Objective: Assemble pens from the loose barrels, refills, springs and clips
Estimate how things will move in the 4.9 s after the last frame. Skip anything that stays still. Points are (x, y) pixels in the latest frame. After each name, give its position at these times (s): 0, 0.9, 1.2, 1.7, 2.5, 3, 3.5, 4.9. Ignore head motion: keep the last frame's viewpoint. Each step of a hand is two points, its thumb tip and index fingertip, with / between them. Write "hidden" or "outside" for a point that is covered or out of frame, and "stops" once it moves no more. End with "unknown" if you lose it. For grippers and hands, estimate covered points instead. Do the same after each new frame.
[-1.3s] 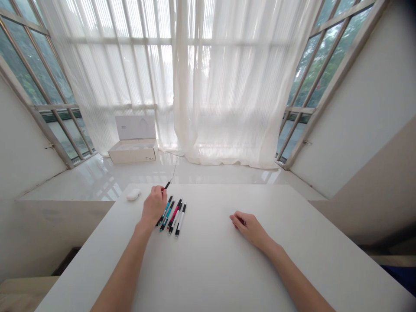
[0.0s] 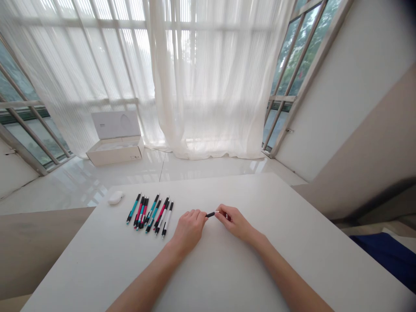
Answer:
black pen grip section: (211, 215) (210, 215) (210, 218) (209, 214) (207, 220) (209, 217) (209, 217) (251, 195)
right hand: (216, 214)/(221, 221) (231, 204)/(230, 203) (262, 204)/(260, 203) (263, 190)/(264, 191) (212, 219)/(213, 223) (213, 215)/(212, 218) (213, 215)/(211, 216) (253, 198)/(255, 200)

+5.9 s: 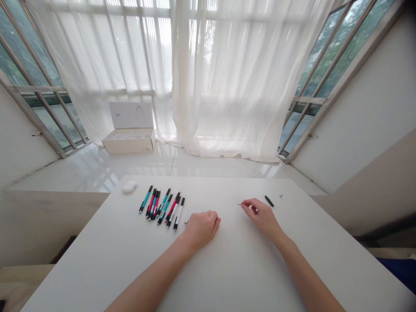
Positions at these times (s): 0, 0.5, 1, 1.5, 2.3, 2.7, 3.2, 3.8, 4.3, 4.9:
white pen barrel: (178, 218) (178, 218) (178, 218) (178, 218) (178, 218) (178, 218) (178, 218) (178, 218) (185, 202) hidden
black pen grip section: (183, 201) (183, 201) (183, 201) (183, 201) (183, 201) (183, 201) (183, 201) (183, 201) (187, 195) (224, 220)
small metal spring: (240, 205) (253, 201) stops
thin white pen refill: hidden (223, 213) (225, 214) (242, 201) hidden hidden (230, 205) (230, 205) (234, 206) (235, 207)
left hand: (218, 221)/(214, 224) (217, 219)/(216, 221) (219, 219)/(216, 221) (219, 224)/(221, 223) (208, 202)/(208, 202) (211, 194)/(207, 193) (205, 197)/(205, 195) (181, 198)/(179, 200) (185, 204)/(184, 207) (216, 225)/(224, 220)
right hand: (243, 208)/(241, 209) (254, 201)/(253, 202) (232, 211)/(230, 211) (237, 206)/(234, 211) (238, 209)/(237, 208) (238, 211)/(236, 209) (238, 210)/(235, 211) (238, 210)/(234, 213) (235, 217)/(230, 215) (230, 217)/(239, 230)

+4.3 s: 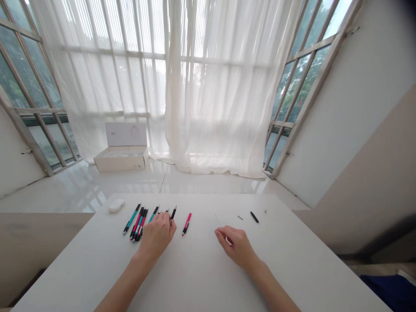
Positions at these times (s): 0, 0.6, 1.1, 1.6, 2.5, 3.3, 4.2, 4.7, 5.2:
black pen grip section: (174, 213) (208, 238) (207, 241) (206, 243) (210, 243) (212, 244) (210, 246) (210, 243) (209, 241)
silver pen tip: (176, 206) hidden hidden hidden (274, 222) (267, 215) (263, 213) stops
left hand: (171, 222)/(169, 225) (200, 244)/(208, 238) (202, 242)/(202, 248) (204, 244)/(203, 247) (204, 247)/(206, 249) (206, 249)/(208, 249) (206, 250)/(204, 247) (204, 247)/(205, 246) (204, 247)/(204, 247)
right hand: (218, 235)/(215, 233) (213, 234)/(223, 248) (212, 236)/(220, 251) (213, 237)/(215, 249) (273, 222)/(273, 222) (265, 212)/(271, 216) (215, 237)/(217, 249) (211, 245)/(210, 245) (213, 245)/(213, 248)

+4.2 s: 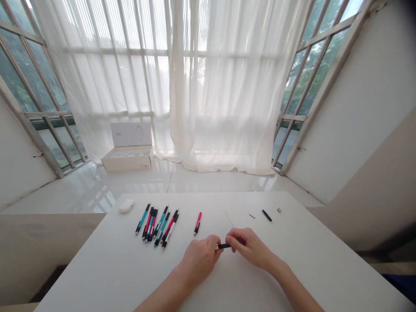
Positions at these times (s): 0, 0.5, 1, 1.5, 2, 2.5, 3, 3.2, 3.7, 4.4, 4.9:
black pen grip section: (224, 246) (224, 243) (223, 242) (224, 242) (231, 236) (234, 237) (274, 212) (271, 213) (267, 213) stops
small metal spring: hidden hidden hidden hidden hidden (225, 242) (223, 244) (224, 245) (225, 246) (223, 247) (253, 212)
left hand: (220, 250)/(218, 247) (218, 247)/(218, 246) (218, 247)/(218, 247) (219, 248)/(217, 248) (218, 245)/(220, 245) (218, 249)/(221, 245) (219, 248)/(218, 252) (219, 249)/(219, 253) (220, 249)/(219, 254) (221, 248)/(215, 255) (216, 248)/(218, 253)
right hand: (229, 237)/(232, 249) (225, 246)/(225, 246) (228, 246)/(228, 249) (226, 243)/(224, 244) (234, 237)/(234, 241) (236, 239)/(234, 239) (274, 215)/(277, 216) (274, 215)/(276, 218) (267, 213)/(271, 216) (225, 246)/(226, 252) (255, 212)/(255, 215)

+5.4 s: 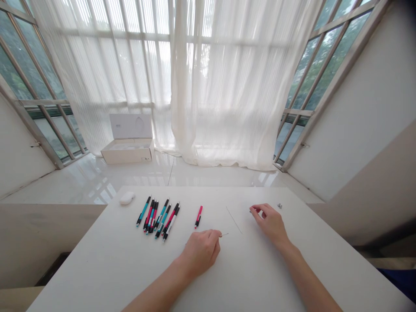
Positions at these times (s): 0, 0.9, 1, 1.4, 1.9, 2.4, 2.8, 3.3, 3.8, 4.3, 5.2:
pink pen barrel: (169, 223) (169, 223) (169, 223) (169, 223) (169, 223) (169, 223) (171, 219) (174, 215) (188, 211) (214, 237) (211, 235)
black pen grip section: (176, 207) (176, 207) (176, 207) (176, 207) (176, 207) (176, 207) (177, 207) (178, 208) (194, 205) (219, 234) (217, 234)
silver pen tip: hidden hidden hidden hidden hidden hidden hidden hidden (198, 201) (206, 211) (222, 230)
thin white pen refill: (224, 235) (232, 215) (239, 208) (238, 215) (234, 215) (233, 215) (231, 216) (232, 215) hidden hidden hidden
left hand: (216, 240)/(222, 239) (220, 240)/(220, 241) (217, 240)/(222, 238) (197, 218)/(202, 204) (193, 210)/(192, 211) (202, 221)/(204, 210) (184, 210)/(186, 204) (178, 213)/(174, 212) (193, 212)/(194, 211) (219, 240)/(220, 232) (215, 236)/(214, 239)
right hand: (250, 209)/(250, 212) (231, 217)/(227, 225) (236, 211)/(235, 218) (241, 216)/(240, 221) (237, 218)/(238, 221) (235, 219)/(235, 222) (235, 220)/(234, 222) (236, 220)/(234, 223) (232, 219)/(231, 223) (222, 230)/(229, 246) (223, 233)/(223, 238)

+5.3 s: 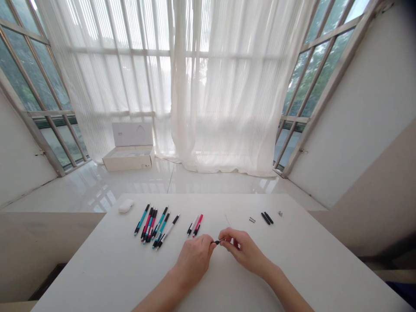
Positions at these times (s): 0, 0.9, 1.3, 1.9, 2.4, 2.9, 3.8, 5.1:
black pen grip section: (216, 243) (219, 251) (218, 247) (221, 249) (219, 244) (219, 242) (223, 237) (271, 219)
silver pen tip: (221, 241) (270, 223) (283, 218) (283, 218) (283, 218) (283, 218) (283, 218) hidden
left hand: (213, 245)/(212, 249) (216, 252)/(215, 255) (215, 251)/(217, 252) (217, 252)/(216, 252) (215, 248)/(216, 248) stops
right hand: (222, 243)/(220, 245) (288, 224)/(288, 225) (283, 219)/(284, 219) (253, 215)/(251, 218) (225, 246)/(228, 252) (224, 243)/(224, 247) (229, 236)/(231, 239) (274, 217)/(276, 219)

